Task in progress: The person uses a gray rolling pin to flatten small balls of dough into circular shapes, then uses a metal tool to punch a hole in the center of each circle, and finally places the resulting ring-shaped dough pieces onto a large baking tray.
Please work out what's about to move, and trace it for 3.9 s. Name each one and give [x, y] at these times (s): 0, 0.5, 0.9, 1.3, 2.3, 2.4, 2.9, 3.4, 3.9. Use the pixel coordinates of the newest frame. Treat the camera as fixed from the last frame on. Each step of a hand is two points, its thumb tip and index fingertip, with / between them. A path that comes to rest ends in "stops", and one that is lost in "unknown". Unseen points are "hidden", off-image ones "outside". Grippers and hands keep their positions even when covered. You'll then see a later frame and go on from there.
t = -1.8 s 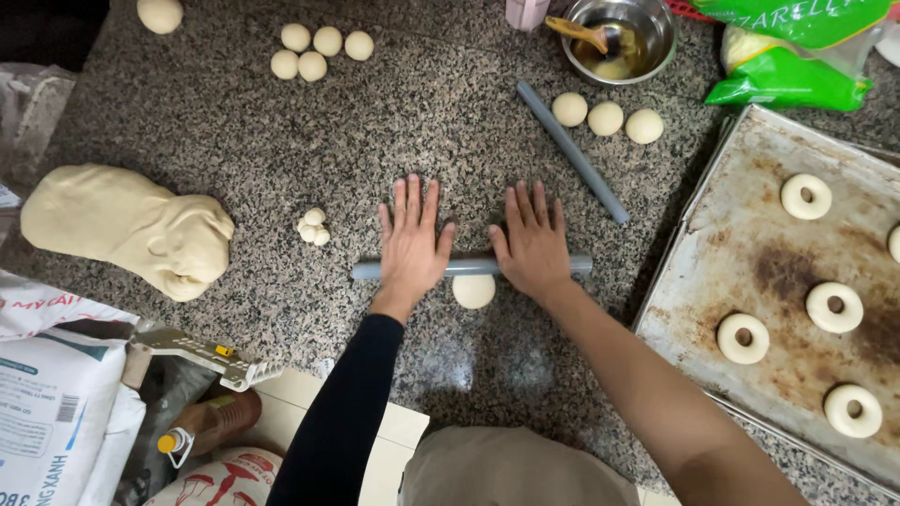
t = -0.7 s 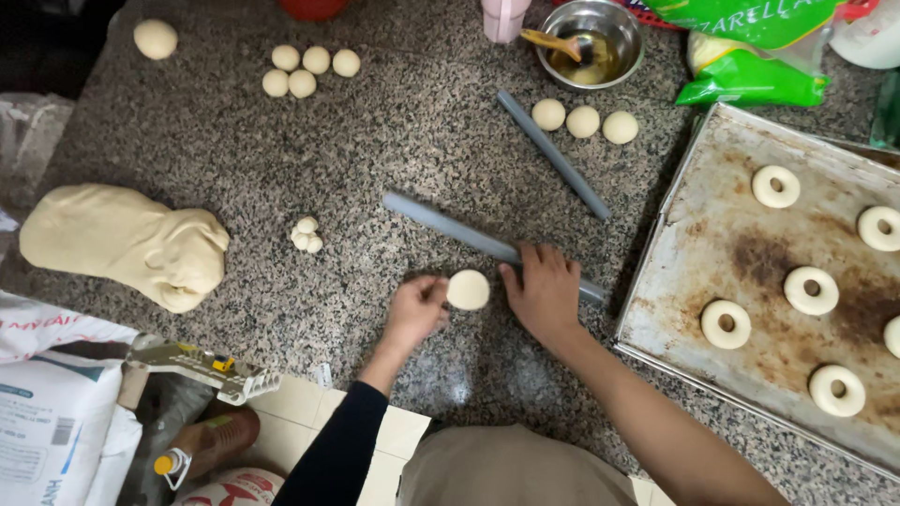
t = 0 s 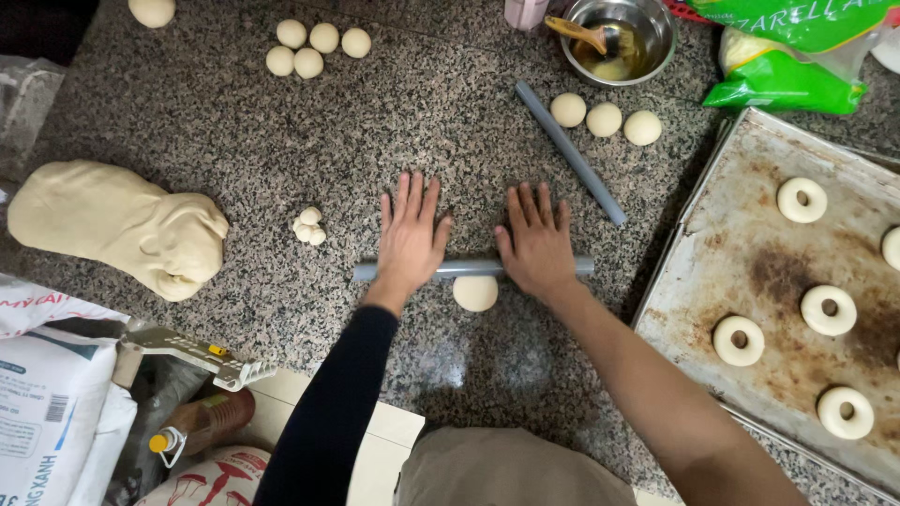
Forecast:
thick gray pipe rolling pin: [474, 268] [478, 281] [475, 288] [476, 298] [386, 298] [396, 294] [443, 294] [454, 288] [465, 286]
left hand: [449, 214]/[434, 175] [459, 252]/[439, 212] [461, 270]/[447, 230] [453, 302]/[442, 268] [244, 204]/[284, 242] [273, 224]/[311, 268] [461, 262]/[437, 313] [473, 254]/[449, 305] [485, 266]/[466, 308]
right hand: [500, 226]/[515, 189] [502, 249]/[510, 212] [503, 264]/[513, 228] [504, 287]/[511, 252] [407, 321]/[417, 287] [368, 310]/[382, 284] [402, 282]/[424, 292] [413, 274]/[432, 286] [418, 282]/[436, 292]

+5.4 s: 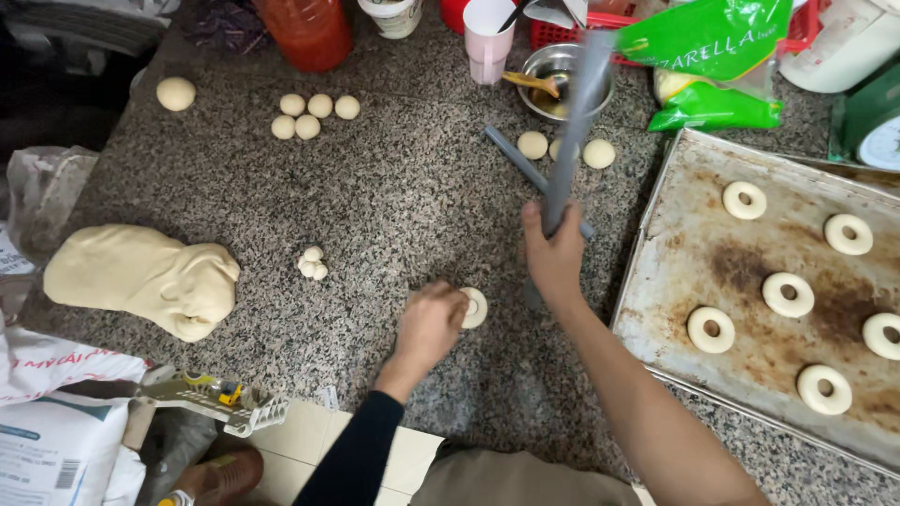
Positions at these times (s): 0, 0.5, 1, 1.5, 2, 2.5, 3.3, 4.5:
thick gray pipe rolling pin: [565, 166] [491, 258] [543, 205] stops
flat round dough piece: [468, 308] [455, 306] [461, 304] [460, 312] [469, 322] [667, 310] [873, 287] outside
tiny dough plug: hidden [357, 264] [301, 249] [301, 249] [301, 249] hidden hidden hidden
left hand: [461, 306]/[463, 304] [352, 274]/[354, 271] [417, 287]/[418, 282] [454, 323]/[453, 308] [467, 336]/[465, 319] [670, 307]/[666, 291] [877, 274]/[864, 267] [806, 285]/[797, 249]
right hand: [534, 211]/[539, 211] [501, 280]/[498, 244] [474, 295]/[474, 277] [470, 320]/[471, 302] [480, 336]/[477, 316] [689, 311]/[679, 289] [886, 290]/[879, 274] outside

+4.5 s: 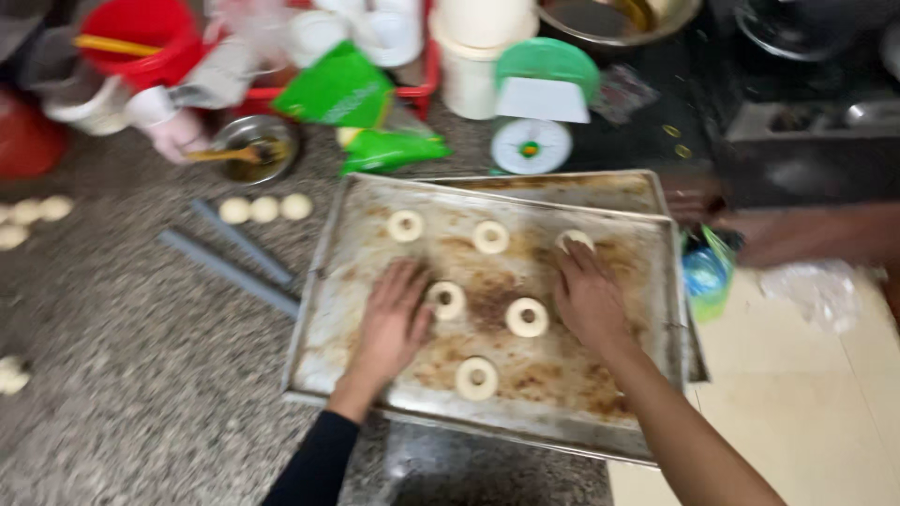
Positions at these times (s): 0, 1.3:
left hand: [431, 304]/[424, 273] [103, 239]/[95, 216]
right hand: [557, 275]/[559, 247] [120, 277]/[118, 263]

